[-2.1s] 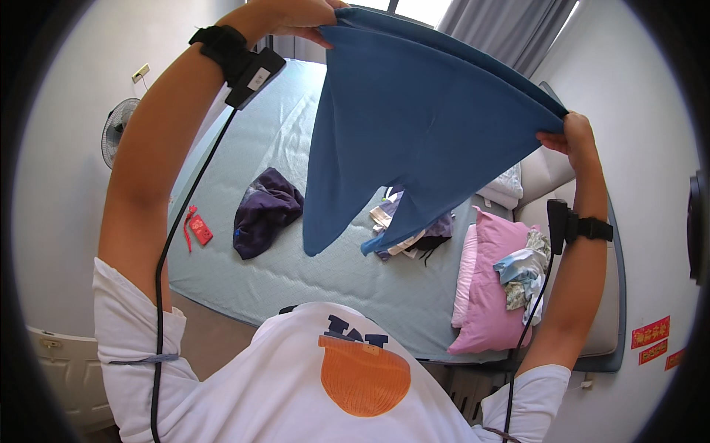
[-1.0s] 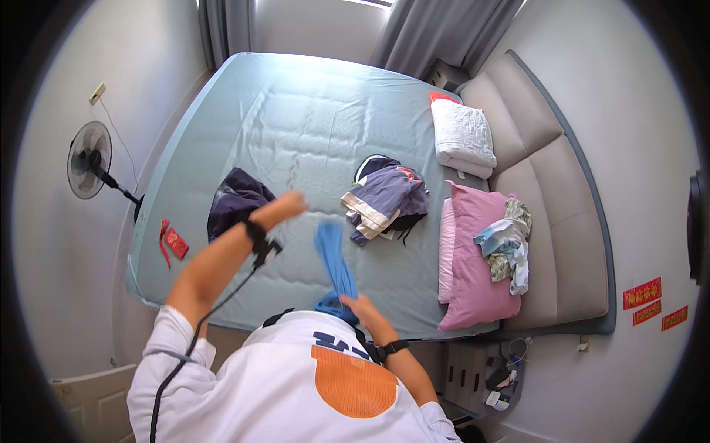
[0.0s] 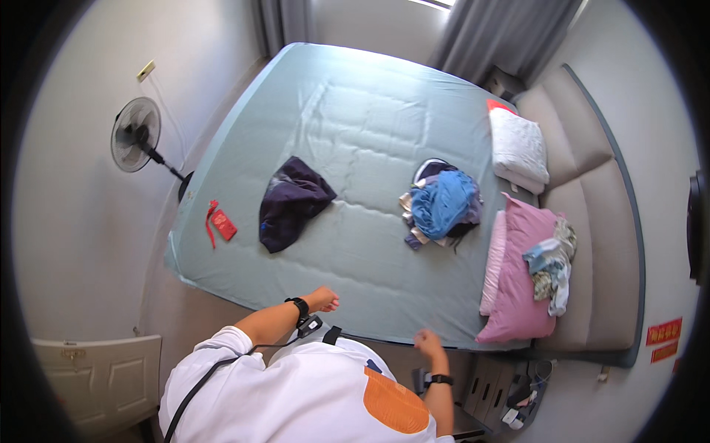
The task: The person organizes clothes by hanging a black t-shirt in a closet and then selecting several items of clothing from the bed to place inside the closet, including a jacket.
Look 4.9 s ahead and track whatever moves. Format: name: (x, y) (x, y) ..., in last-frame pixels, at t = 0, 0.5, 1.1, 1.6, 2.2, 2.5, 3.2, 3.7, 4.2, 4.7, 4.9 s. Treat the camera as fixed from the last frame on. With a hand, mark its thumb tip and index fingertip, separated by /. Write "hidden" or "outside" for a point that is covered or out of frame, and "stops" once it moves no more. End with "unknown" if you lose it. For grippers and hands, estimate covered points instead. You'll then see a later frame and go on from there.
navy pants with white lettering: hidden hidden hidden hidden hidden hidden (607, 409) (601, 403) (604, 393) (607, 385) (596, 389)
left hand: (335, 296)/(337, 298) (383, 335)/(383, 336) (506, 395)/(505, 396) (538, 393)/(537, 394) outside outside unknown
right hand: (415, 337)/(416, 336) (434, 414)/(432, 411) outside unknown

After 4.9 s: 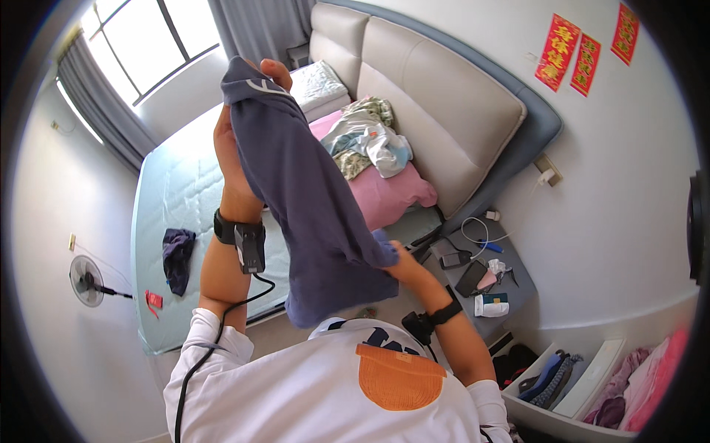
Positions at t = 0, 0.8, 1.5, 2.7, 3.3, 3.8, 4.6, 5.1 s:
navy pants with white lettering: (311, 205) (382, 225) (412, 150) (356, 133) (423, 167) (436, 124) (427, 101) (446, 130)
left hand: (236, 91)/(254, 68) (379, 216)/(402, 200) (331, 67)/(344, 52) outside (408, 146)/(418, 136) (370, 17)/(375, 17) outside (497, 80)/(506, 50)
right hand: (369, 259)/(362, 244) (406, 187)/(403, 175) (520, 139)/(524, 126) (454, 147)/(455, 104) (484, 42)/(471, 59) (556, 75)/(565, 76) (541, 68)/(538, 64) (563, 143)/(546, 124)

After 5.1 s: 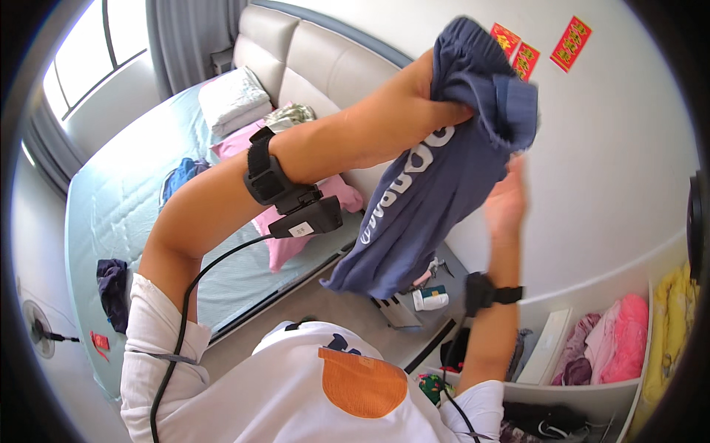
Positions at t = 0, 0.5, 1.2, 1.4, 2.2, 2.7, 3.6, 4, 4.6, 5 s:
navy pants with white lettering: (438, 177) (404, 278) (437, 332) (414, 317) (314, 258) (313, 173) (245, 234) (269, 243) hidden hidden
left hand: (477, 114)/(485, 81) (421, 199)/(420, 185) (409, 335)/(410, 339) (406, 318)/(407, 320) (320, 247)/(317, 245) (292, 191)/(288, 189) (251, 260)/(247, 262) (320, 268)/(322, 270) (508, 296)/(507, 296) (647, 345)/(655, 348)
right hand: (516, 163)/(499, 144) (416, 291)/(381, 282) (471, 359)/(463, 345) (422, 348)/(411, 347) (367, 345)/(365, 346) (356, 344)/(355, 345) (347, 326)/(346, 326) (383, 322)/(382, 323) (626, 365)/(632, 363) unknown

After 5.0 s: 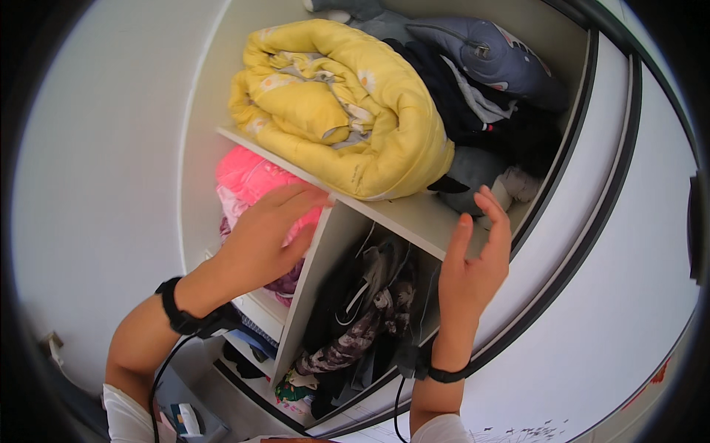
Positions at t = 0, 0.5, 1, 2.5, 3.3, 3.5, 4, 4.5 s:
purple camouflage jacket: (361, 330) (361, 330) (361, 330) (361, 330) (375, 346) (388, 356) (368, 358) (370, 354)
left hand: (307, 228)/(328, 204) (399, 147)/(416, 136) (396, 136)/(406, 125) (214, 407)/(218, 405) outside outside (191, 440)/(195, 442) (190, 435)/(194, 439)
right hand: (460, 217)/(476, 196) (490, 244)/(504, 213) (495, 252)/(502, 219) (345, 396)/(349, 389) (364, 357)/(365, 359) (381, 368)/(381, 365) (353, 368)/(359, 361) (356, 369)/(361, 361)

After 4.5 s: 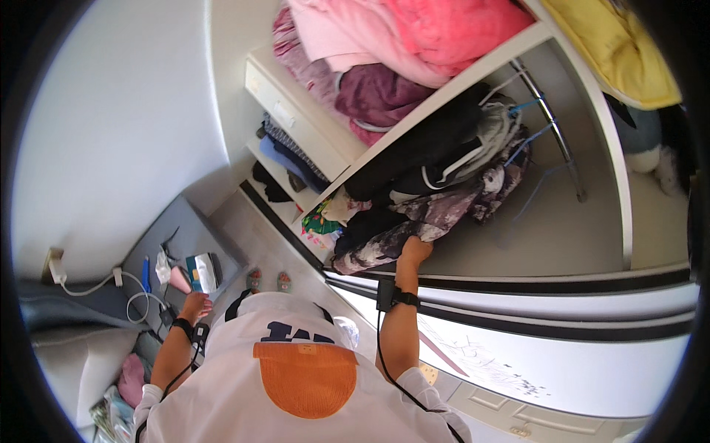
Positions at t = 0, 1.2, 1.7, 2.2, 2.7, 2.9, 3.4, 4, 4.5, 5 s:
purple camouflage jacket: (433, 216) (466, 192) (460, 186) (456, 191) (465, 189) (450, 191) (441, 187) (472, 217) (470, 216) (445, 214)
left hand: (204, 294)/(207, 297) (434, 133)/(433, 113) (432, 152)/(438, 139) (439, 158)/(440, 148) (439, 204)/(439, 178) (415, 206)/(415, 194) (407, 185)/(408, 180) (440, 262)/(451, 252) (464, 213)/(469, 209) (491, 178)/(511, 165)
right hand: (417, 234)/(424, 225) (413, 235)/(425, 231) (368, 226)/(389, 211) (345, 268)/(351, 260) (341, 279)/(342, 274) (340, 291)/(340, 285) (347, 294)/(348, 289) (512, 185)/(539, 183) (506, 186)/(518, 180) (495, 187)/(513, 182)

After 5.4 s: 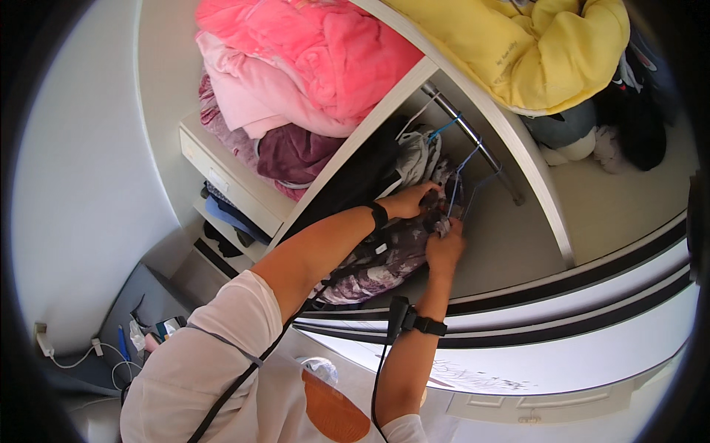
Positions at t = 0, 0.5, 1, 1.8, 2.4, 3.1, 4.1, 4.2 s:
purple camouflage jacket: (394, 253) (391, 251) (408, 238) (388, 256) (417, 231) (385, 252) (358, 263) (357, 264)
left hand: (422, 209)/(435, 187) (437, 186)/(421, 191) (411, 197)/(406, 199) (410, 231)/(418, 229) (386, 243)/(385, 230) (333, 268)/(331, 258) (336, 246)/(340, 237) (340, 247)/(345, 239)
right hand: (438, 233)/(451, 220) (423, 228)/(442, 213) (426, 230)/(445, 214) (414, 255)/(419, 250) (382, 256)/(387, 254) (343, 250)/(374, 242) (331, 308)/(331, 300) (329, 306)/(329, 298)

